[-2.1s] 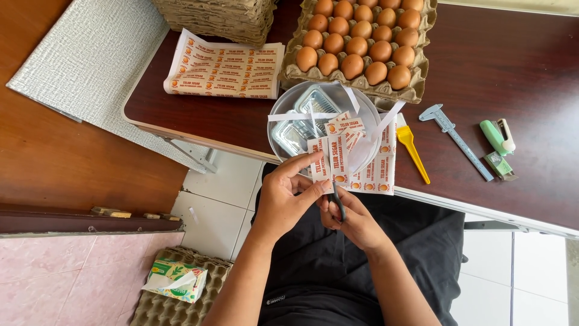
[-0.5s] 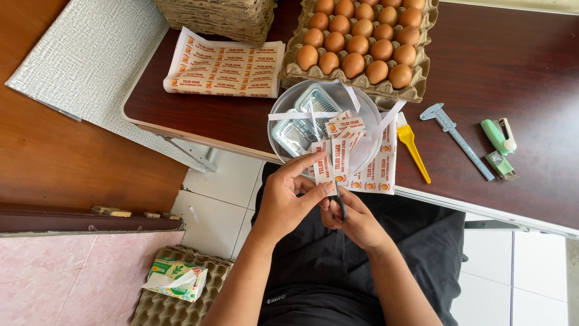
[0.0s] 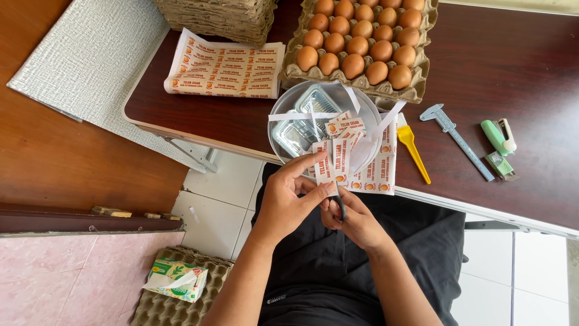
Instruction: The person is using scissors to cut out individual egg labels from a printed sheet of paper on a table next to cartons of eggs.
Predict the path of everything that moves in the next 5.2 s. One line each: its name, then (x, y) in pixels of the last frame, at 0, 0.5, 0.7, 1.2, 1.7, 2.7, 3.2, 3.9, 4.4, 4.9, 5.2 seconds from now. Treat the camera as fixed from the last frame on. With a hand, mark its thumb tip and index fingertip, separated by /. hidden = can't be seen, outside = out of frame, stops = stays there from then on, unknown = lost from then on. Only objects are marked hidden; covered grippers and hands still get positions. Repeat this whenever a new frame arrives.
black scissors with pink-lined handles: (337, 192) (338, 198) (338, 198) (335, 194) (332, 191) (336, 188) (337, 189) (338, 195) (339, 204) (336, 206) (330, 192)
Telur Segar egg label: (324, 166) (324, 167) (323, 167) (321, 169) (319, 176) (325, 179) (325, 179) (325, 180) (323, 178) (320, 176) (312, 170)
left hand: (332, 187)/(326, 151) (331, 188)/(325, 152) (331, 187)/(325, 152) (330, 189)/(322, 152) (325, 178)/(321, 153) (331, 181)/(326, 154) (333, 183)/(326, 154) (333, 182)/(326, 154) (329, 182)/(322, 154) (325, 178)/(318, 154) (316, 173)/(310, 151)

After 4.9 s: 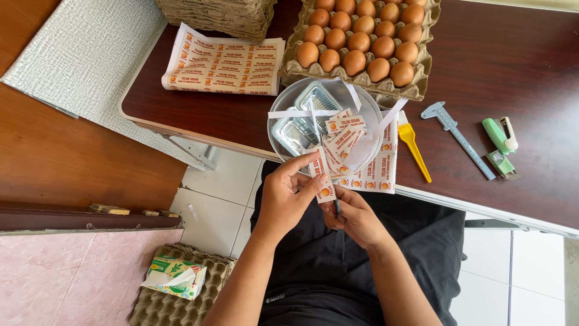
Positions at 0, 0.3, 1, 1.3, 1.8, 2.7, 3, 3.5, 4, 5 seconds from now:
black scissors with pink-lined handles: (337, 206) (330, 191) (326, 186) (323, 198) (317, 186) (316, 186) (318, 186) (320, 184) (321, 184) (347, 191)
Telur Segar egg label: (320, 175) (313, 169) (323, 166) (322, 160) (306, 154) (310, 154) (311, 154) (314, 154) (320, 151) (340, 176)
left hand: (326, 177)/(319, 153) (316, 172)/(311, 149) (342, 183)/(333, 160) (330, 172)/(328, 166) (309, 163)/(312, 160) (315, 164)/(316, 158) (317, 164)/(318, 158) (322, 165)/(322, 158) (324, 164)/(325, 159) (343, 187)/(347, 178)
right hand: (328, 199)/(326, 204) (322, 198)/(321, 206) (318, 211)/(325, 204) (317, 206)/(318, 200) (325, 193)/(327, 196) (371, 176)/(358, 205) (376, 176)/(360, 184) (389, 174)/(374, 195) (360, 180)/(332, 181) (342, 210)/(322, 205)

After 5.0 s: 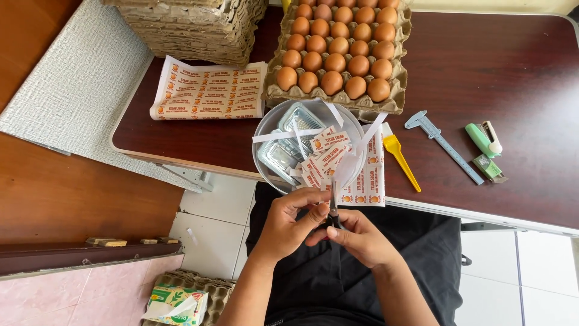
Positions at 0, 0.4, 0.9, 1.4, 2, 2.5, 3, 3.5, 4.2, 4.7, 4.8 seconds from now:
black scissors with pink-lined handles: (333, 210) (335, 211) (359, 200) (378, 192) (387, 189) (382, 187) (385, 193) (386, 190) (391, 193) stops
Telur Segar egg label: (323, 197) (317, 205) (311, 208) (330, 217) (330, 198) (328, 199) (341, 197) (335, 196) (333, 192) stops
left hand: (327, 208)/(331, 198) (311, 193)/(312, 182) (306, 193)/(295, 178) (339, 216)/(332, 178) (310, 190)/(312, 187) (305, 186)/(309, 188) (320, 191)/(321, 189) (309, 192)/(315, 191) (324, 199)/(328, 197) (319, 196)/(323, 197) (317, 195)/(322, 196)
right hand: (328, 231)/(310, 226) (325, 228)/(309, 225) (340, 213)/(335, 203) (343, 207)/(351, 192) (355, 198)/(364, 184) (357, 197)/(357, 185) (344, 204)/(354, 188) (353, 201)/(360, 188) (356, 195)/(362, 185) (360, 195)/(365, 185) (366, 194)/(365, 187)

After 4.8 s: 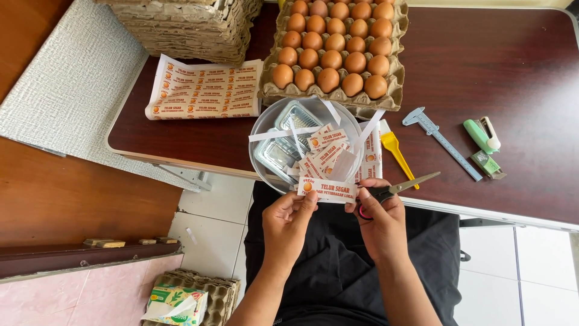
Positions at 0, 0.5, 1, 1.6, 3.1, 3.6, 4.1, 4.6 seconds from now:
black scissors with pink-lined handles: (391, 190) (390, 190) (391, 191) (382, 190) (401, 189) (382, 192) (380, 194) (417, 189)
Telur Segar egg label: (327, 190) (328, 192) (324, 191) (320, 190) (318, 174) hidden hidden hidden
left hand: (315, 194)/(319, 195) (316, 196)/(321, 198) (313, 194)/(316, 198) (305, 189)/(310, 192) (312, 195)/(312, 191) (320, 197)/(324, 189) (312, 189)/(315, 185) (317, 191)/(315, 183)
right hand: (363, 193)/(363, 185) (357, 199)/(364, 188) (351, 200)/(363, 186) (357, 198)/(353, 187) (368, 184)/(373, 179) (367, 203)/(380, 178) (378, 201)/(378, 183) (425, 187)/(424, 182)

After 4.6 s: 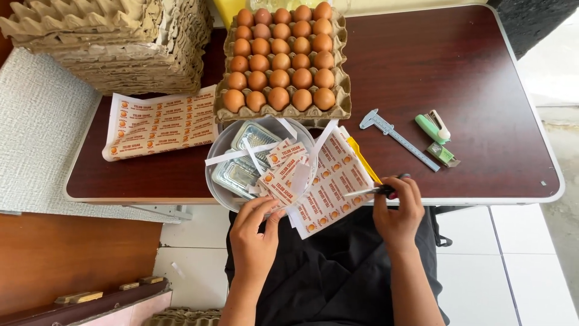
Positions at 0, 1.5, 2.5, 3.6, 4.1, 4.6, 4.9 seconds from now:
black scissors with pink-lined handles: (378, 190) (488, 220) (454, 183) (465, 149) (453, 155) (438, 154) (424, 154)
round clear plastic bowl: (261, 167) (261, 166) (230, 151) (174, 151) (179, 160) stops
printed label sheet: (330, 184) (395, 179) (352, 184) (390, 138) (379, 159) (363, 163) (348, 168)
white paper offcut strips: (250, 151) (250, 151) (250, 151) (250, 151) (232, 135) (203, 142) (199, 138)
left hand: (280, 209)/(277, 202) (285, 209)/(284, 204) (242, 188)/(240, 184) (221, 183)/(201, 178) (233, 147)/(228, 141) (204, 164)/(206, 167) (211, 150)/(202, 151)
right hand: (385, 187)/(383, 183) (455, 183)/(477, 205) (409, 167)/(438, 173) (448, 109)/(462, 112) (414, 104)/(420, 105) unknown

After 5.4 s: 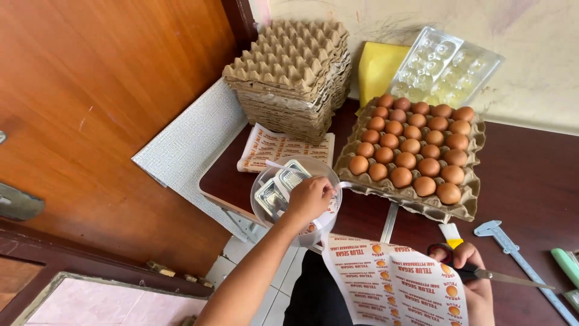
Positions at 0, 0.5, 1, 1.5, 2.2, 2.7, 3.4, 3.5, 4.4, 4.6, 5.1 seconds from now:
black scissors with pink-lined handles: (481, 273) (462, 270) (468, 270) (481, 274) (481, 276) (491, 278) (491, 279) (492, 277) (495, 280) (498, 281) (504, 284)
printed label sheet: (395, 283) (383, 277) (391, 272) (401, 270) (399, 277) (407, 276) (408, 277) (408, 277) (410, 278) (412, 279) (416, 282)
white paper offcut strips: (333, 187) (331, 181) (317, 195) (301, 190) (315, 192) (323, 188) (333, 175) (320, 173) (325, 196) (330, 198) (330, 195)
left hand: (334, 190)/(329, 195) (341, 189)/(336, 181) (306, 198)/(307, 209) (302, 197)/(291, 192) (290, 206)/(295, 212) (303, 209)/(310, 211) (330, 179)/(330, 180) (318, 180)/(321, 173) (318, 198)/(319, 203) (325, 200)/(328, 205) (332, 209)/(338, 189)
right hand: (437, 274)/(460, 268) (424, 268)/(443, 263) (434, 275)/(453, 265) (448, 272)/(465, 268) (442, 273)/(462, 268) (449, 279)/(473, 270) (449, 278)/(471, 271) (450, 279)/(473, 271) (452, 280)/(475, 273) (458, 275)/(477, 273) (463, 277)/(484, 276)

